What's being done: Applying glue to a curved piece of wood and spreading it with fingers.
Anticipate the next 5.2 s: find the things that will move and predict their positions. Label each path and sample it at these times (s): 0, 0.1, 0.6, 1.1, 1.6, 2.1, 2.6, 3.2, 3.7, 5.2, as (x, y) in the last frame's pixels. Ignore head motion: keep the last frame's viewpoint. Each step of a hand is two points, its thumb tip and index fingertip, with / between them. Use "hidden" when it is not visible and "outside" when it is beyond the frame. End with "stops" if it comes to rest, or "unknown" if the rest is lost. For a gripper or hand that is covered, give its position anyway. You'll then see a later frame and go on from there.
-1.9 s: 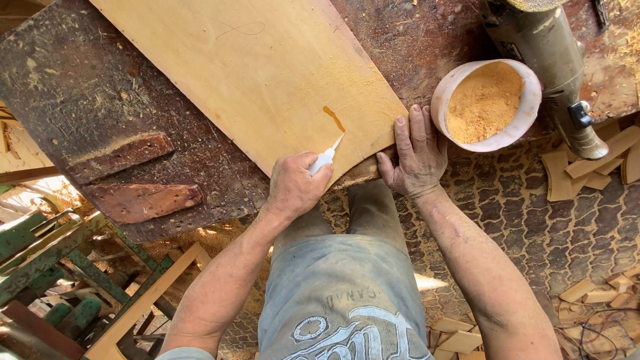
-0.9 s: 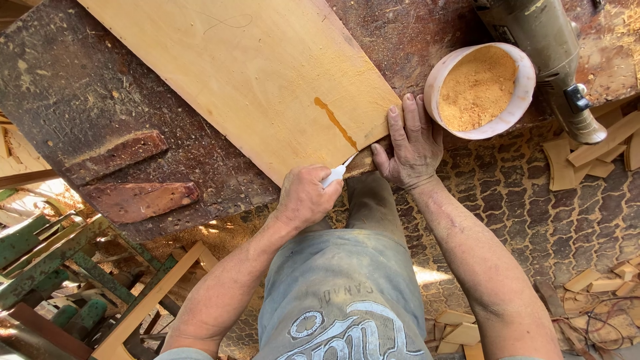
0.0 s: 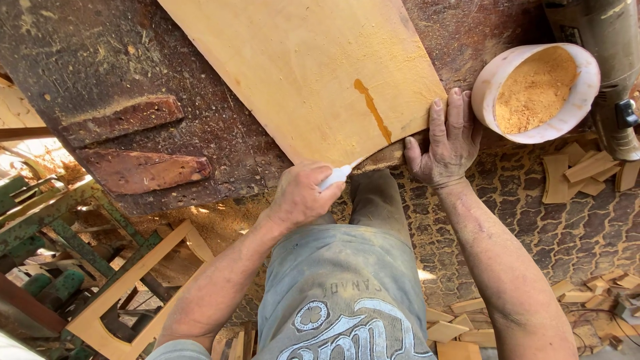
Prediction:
small white glue bottle: (336, 176) (331, 170) (295, 163) (339, 180) (335, 177) (320, 161) (368, 162) (342, 107) (352, 123) (360, 153)
left hand: (341, 183)/(329, 186) (335, 177)/(332, 174) (304, 164)/(303, 158) (342, 187)/(329, 190) (336, 179)/(322, 189) (321, 164)/(305, 179) (372, 167)/(356, 172) (347, 112)/(328, 124) (354, 126)/(337, 139) (366, 160)/(350, 165)
right hand: (410, 138)/(437, 99) (406, 139)/(436, 102) (317, 216)/(316, 181) (405, 147)/(445, 115) (408, 147)/(446, 114) (409, 147)/(446, 115) (409, 148)/(445, 115) (409, 146)/(443, 113) (410, 144)/(443, 112) (413, 140)/(450, 109)

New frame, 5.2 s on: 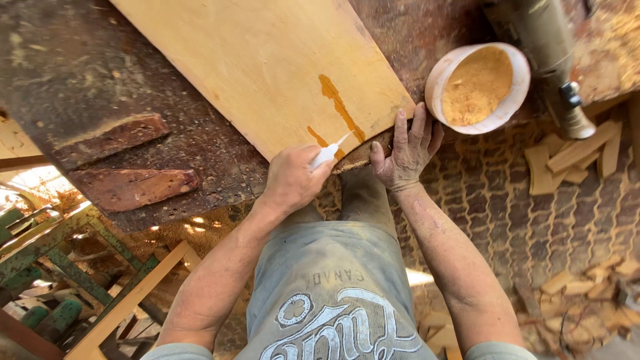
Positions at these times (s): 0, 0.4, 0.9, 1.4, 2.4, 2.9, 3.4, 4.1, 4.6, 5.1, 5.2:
curved wooden panel: (268, 60) (268, 60) (222, 52) (195, 81) (144, 114) (145, 98) (178, 60) outside outside stops
small white glue bottle: (324, 156) (230, 191) (279, 181) (259, 212) (139, 293) (161, 269) (184, 248) (156, 91) (183, 113) (193, 120) (198, 120)
left hand: (330, 162)/(317, 168) (238, 193)/(233, 180) (277, 181)/(279, 178) (259, 215)/(265, 209) (134, 299)/(140, 282) (158, 273)/(163, 258) (186, 254)/(193, 242) (155, 90)/(159, 84) (182, 112)/(185, 109) (190, 119)/(200, 113) (196, 120)/(206, 114)
right hand: (375, 142)/(403, 111) (367, 139)/(390, 106) (380, 128)/(407, 102) (411, 143)/(415, 136) (307, 206)/(302, 207) (317, 192)/(329, 181) (366, 143)/(365, 145) (349, 108)/(348, 112) (410, 89)/(417, 84) (363, 113)/(369, 113) (324, 108)/(331, 103)

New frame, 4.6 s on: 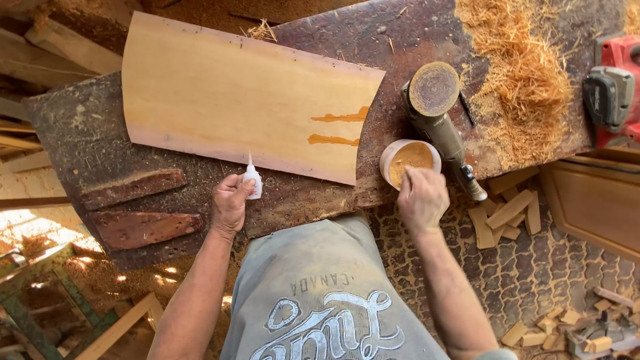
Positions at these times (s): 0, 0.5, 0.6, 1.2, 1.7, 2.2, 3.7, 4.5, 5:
small white glue bottle: (252, 182) (267, 187) (269, 187) (287, 160) (285, 154) (284, 152) (279, 156) (282, 158) (290, 158)
left hand: (252, 181)/(253, 179) (267, 187)/(270, 183) (270, 188)/(274, 183) (288, 158)/(290, 159) (288, 153)/(289, 155) (286, 151)/(284, 155) (283, 156)/(282, 159) (284, 159)/(283, 161) (297, 159)/(296, 155)
right hand: (403, 173)/(407, 170) (376, 187)/(379, 186) (350, 182)/(353, 179) (332, 144)/(370, 115) (323, 161)/(359, 125) (321, 148)/(350, 117) (407, 168)/(412, 171) (324, 173)/(362, 141) (298, 184)/(321, 143)

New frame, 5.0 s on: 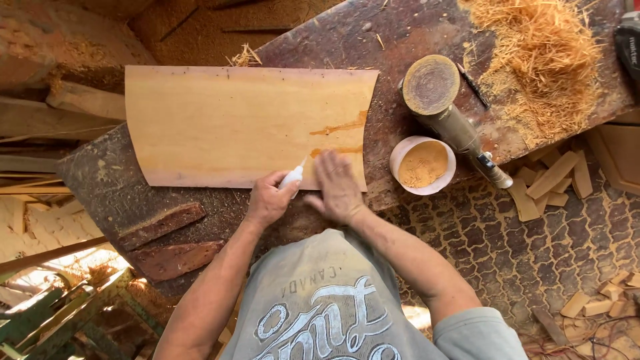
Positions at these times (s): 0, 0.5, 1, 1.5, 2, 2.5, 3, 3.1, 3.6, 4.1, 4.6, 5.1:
small white glue bottle: (291, 179) (351, 167) (351, 165) (329, 168) (300, 164) (354, 138) (343, 139) (334, 142) (310, 148) (305, 152) (271, 170) (301, 226)
left hand: (297, 179)/(297, 174) (355, 170)/(347, 174) (355, 169)/(347, 173) (332, 172)/(325, 177) (306, 167)/(302, 174) (356, 142)/(347, 150) (346, 144)/(338, 152) (335, 147)/(331, 156) (313, 151)/(308, 161) (307, 157)/(302, 168) (279, 173)/(272, 180) (307, 231)/(302, 232)
right hand: (307, 197)/(324, 153) (357, 203)/(378, 168) (356, 202)/(376, 167) (353, 202)/(373, 167) (353, 202)/(372, 169) (353, 203)/(372, 169) (352, 203)/(372, 169) (352, 203)/(371, 169) (353, 203)/(370, 169) (350, 205)/(369, 171) (349, 204)/(368, 168) (338, 210)/(356, 177)

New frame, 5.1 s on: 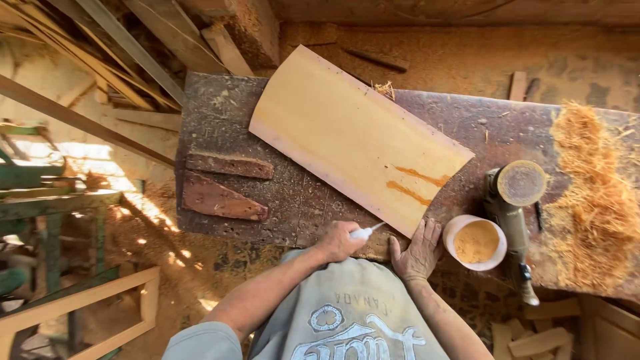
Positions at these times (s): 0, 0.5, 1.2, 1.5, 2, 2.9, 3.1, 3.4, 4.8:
small white glue bottle: (361, 234) (346, 249) (387, 263) (425, 326) outside outside outside outside outside
white plastic tub of sawdust: (475, 242) (475, 242) (475, 242) (475, 242) (475, 242) (501, 220) (493, 230) (543, 327) outside
left hand: (366, 240)/(357, 240) (348, 256)/(345, 252) (389, 268)/(388, 261) (430, 334)/(426, 324) outside (523, 247)/(508, 247) (506, 270)/(506, 273) outside outside
right hand: (392, 240)/(424, 220) (399, 299)/(405, 300) (386, 328)/(390, 327) (424, 350)/(436, 338) outside outside outside outside outside

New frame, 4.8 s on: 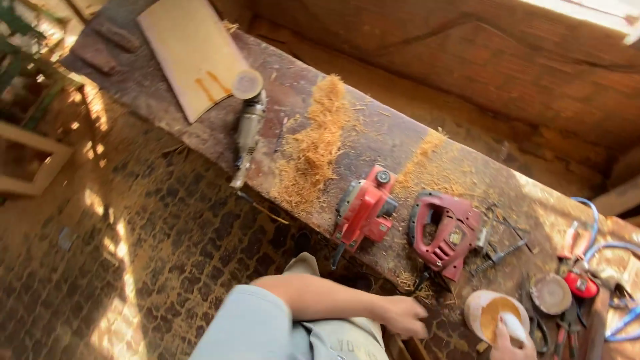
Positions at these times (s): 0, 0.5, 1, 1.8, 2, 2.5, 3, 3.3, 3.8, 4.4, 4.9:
curved wooden panel: (192, 52) (192, 52) (192, 52) (192, 52) (198, 34) (201, 45) (211, 48) (195, 43) (186, 38) (196, 54) (192, 64)
left hand: (422, 332)/(409, 331) (224, 255)/(222, 250) (173, 229)/(177, 231) unknown

